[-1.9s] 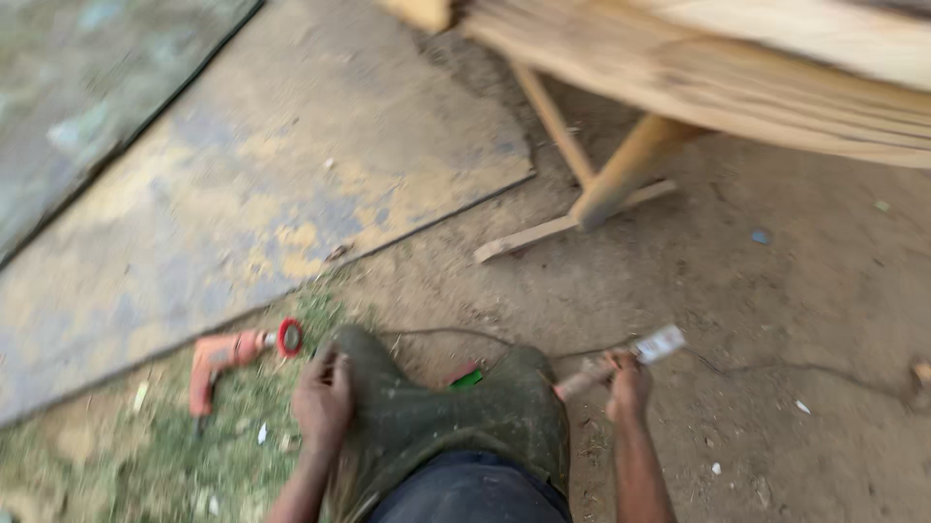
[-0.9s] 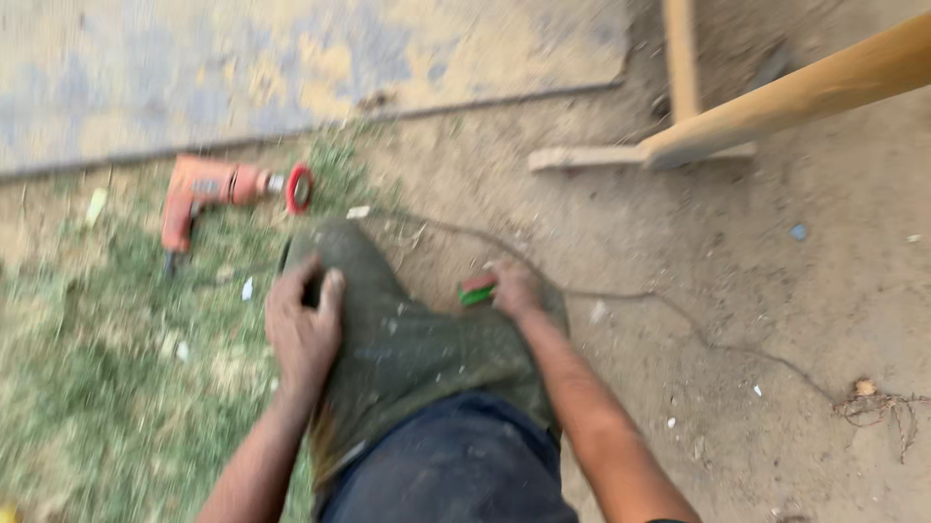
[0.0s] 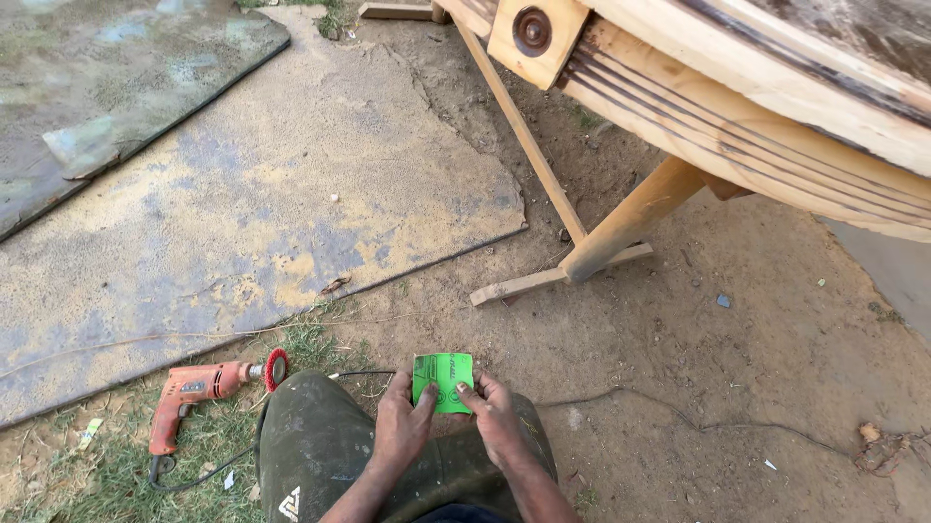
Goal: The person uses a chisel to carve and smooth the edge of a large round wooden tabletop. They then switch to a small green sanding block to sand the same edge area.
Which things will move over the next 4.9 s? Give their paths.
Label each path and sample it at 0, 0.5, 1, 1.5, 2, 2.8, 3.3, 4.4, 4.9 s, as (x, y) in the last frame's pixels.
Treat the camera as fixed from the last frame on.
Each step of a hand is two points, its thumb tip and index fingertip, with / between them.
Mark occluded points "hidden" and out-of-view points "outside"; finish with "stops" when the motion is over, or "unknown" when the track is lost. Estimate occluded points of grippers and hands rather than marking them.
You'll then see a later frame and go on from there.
green-backed folded sandpaper: (444, 382) (465, 387) (494, 362) (525, 316) (557, 124) (555, 137) (550, 155) (552, 148) (566, 133)
left hand: (435, 379)/(424, 353) (452, 381)/(467, 366) (488, 376)/(480, 340) (525, 340)/(517, 292) unknown
right hand: (452, 378)/(445, 371) (473, 371)/(466, 355) (501, 361)/(506, 340) (533, 290)/(526, 285) (544, 101)/(560, 87) (551, 112)/(569, 97) (551, 107)/(561, 96) (545, 105)/(564, 87) (563, 105)/(583, 96)

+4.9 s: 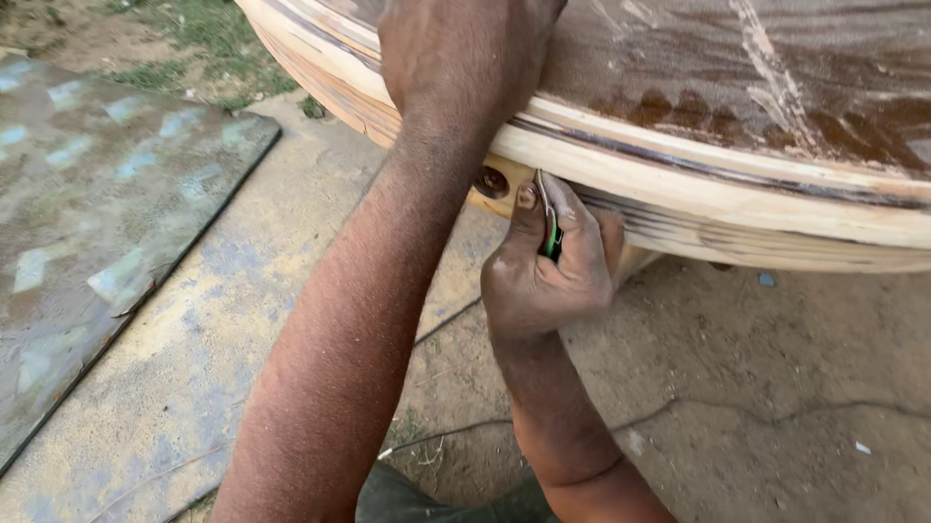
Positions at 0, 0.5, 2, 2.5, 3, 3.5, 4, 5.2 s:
green-backed folded sandpaper: (550, 221) (544, 258) (539, 249) (549, 215) (567, 263) (545, 244) (555, 215) hidden
right hand: (539, 201)/(557, 186) (506, 233)/(516, 221) (527, 211)/(540, 193) (533, 219)/(546, 206) (528, 234)/(546, 217) (534, 201)/(546, 182) (542, 196)/(557, 178) (474, 247)/(476, 232)

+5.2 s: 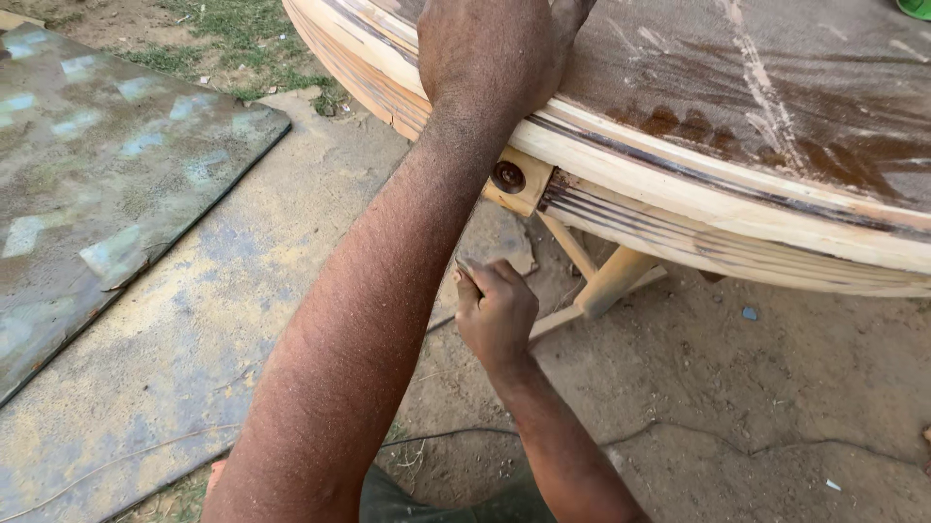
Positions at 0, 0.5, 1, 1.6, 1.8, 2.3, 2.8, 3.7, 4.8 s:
green-backed folded sandpaper: hidden hidden (603, 309) (585, 305) (591, 247) (598, 187) (611, 193) (619, 187) (592, 210)
left hand: outside/(519, 20) outside/(529, 8) (548, 22)/(526, 40) (618, 354)/(580, 260) (576, 275)/(583, 233) (566, 226)/(593, 194) (589, 235)/(603, 205) (603, 239)/(601, 202) (596, 231)/(608, 207)
right hand: (474, 248)/(478, 233) (519, 249)/(525, 234) (605, 287)/(609, 263) (679, 327)/(606, 258) (841, 271)/(769, 208) outside outside outside outside

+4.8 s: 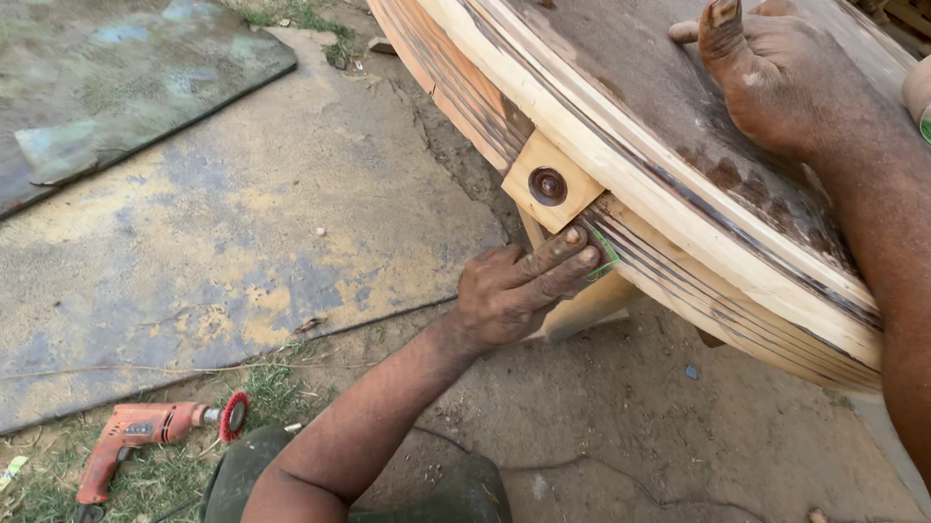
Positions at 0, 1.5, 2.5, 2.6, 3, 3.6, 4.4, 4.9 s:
green-backed folded sandpaper: (595, 251) (702, 296) (640, 234) (643, 237) (682, 280) (695, 284) (711, 300) (590, 258)
left hand: (591, 271)/(614, 254) (692, 329)/(753, 300) (611, 284)/(644, 249) (597, 267)/(628, 232) (642, 306)/(673, 279) (636, 297)/(677, 271) (667, 321)/(706, 296) (570, 260)/(605, 239)
right hand: (714, 33)/(690, 44) (706, 35)/(687, 43) (715, 31)/(683, 39) (715, 28)/(681, 36) (720, 38)/(687, 39) (707, 57)/(683, 39) (706, 53)/(681, 34) (694, 68)/(681, 38)

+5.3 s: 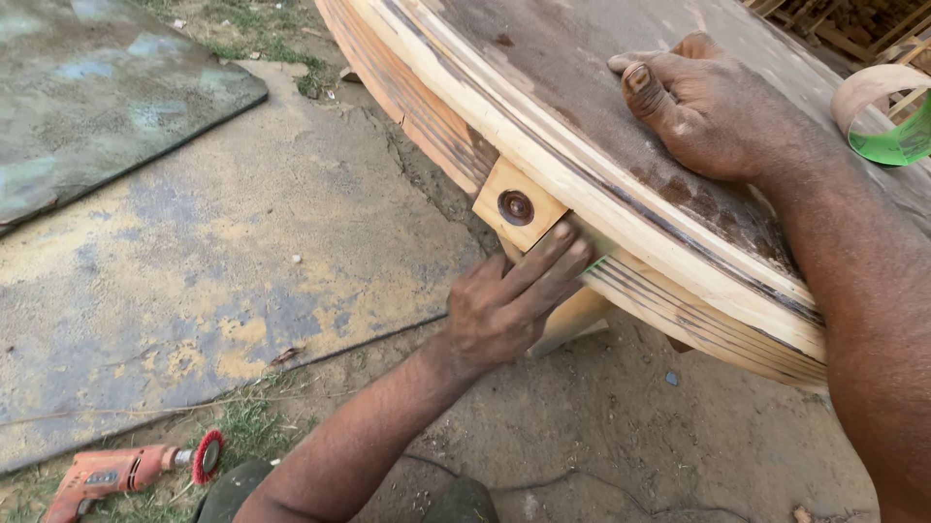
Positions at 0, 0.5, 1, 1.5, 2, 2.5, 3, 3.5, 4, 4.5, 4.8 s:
green-backed folded sandpaper: (588, 253) (583, 267) (680, 333) (758, 373) (725, 363) (595, 496) (666, 486) (743, 389) (776, 394) (798, 403) (813, 428)
left hand: (565, 275)/(593, 253) (547, 294)/(576, 280) (690, 345)/(748, 324) (709, 398)/(763, 391) (661, 390)/(727, 385) (582, 497)/(580, 459) (710, 516)/(702, 441) (671, 205)/(625, 171) (702, 223)/(647, 195) (650, 227)/(607, 190) (679, 237)/(637, 206)
right hand: (639, 88)/(631, 65) (645, 84)/(629, 60) (640, 90)/(620, 60) (658, 77)/(628, 71) (717, 98)/(686, 127) outside/(597, 466) (641, 488)/(654, 434) (742, 398)/(798, 399) (771, 404)/(809, 394) (796, 413)/(842, 410) (819, 411)/(844, 420)

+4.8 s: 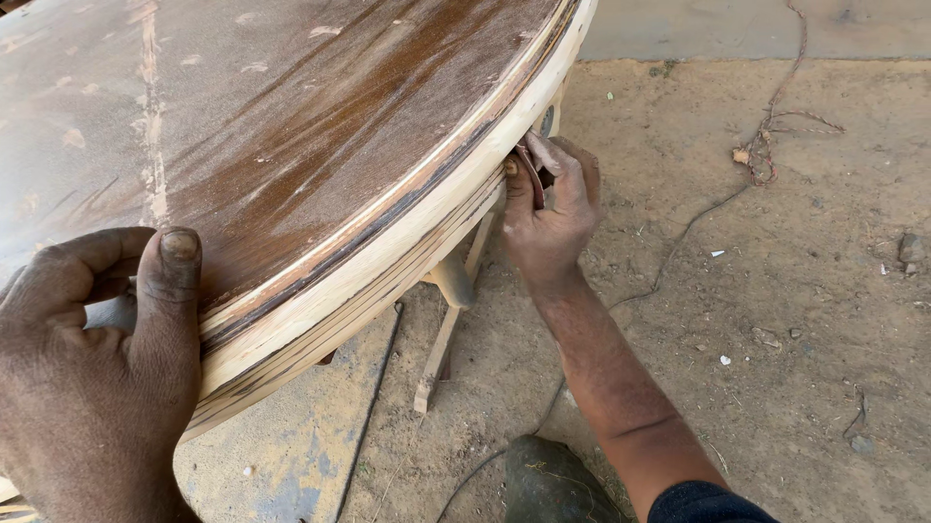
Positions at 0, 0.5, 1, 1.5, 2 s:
green-backed folded sandpaper: (529, 177) (555, 146) (563, 141) (568, 156) (572, 135)
left hand: (176, 252)/(141, 262) (180, 236)/(142, 255) (183, 228)/(145, 248) (197, 241)/(161, 249) (202, 231)/(160, 245)
right hand: (518, 162)/(534, 147) (532, 136)/(542, 143) (536, 128)/(543, 134) (544, 121)/(548, 130) (553, 119)/(563, 130)

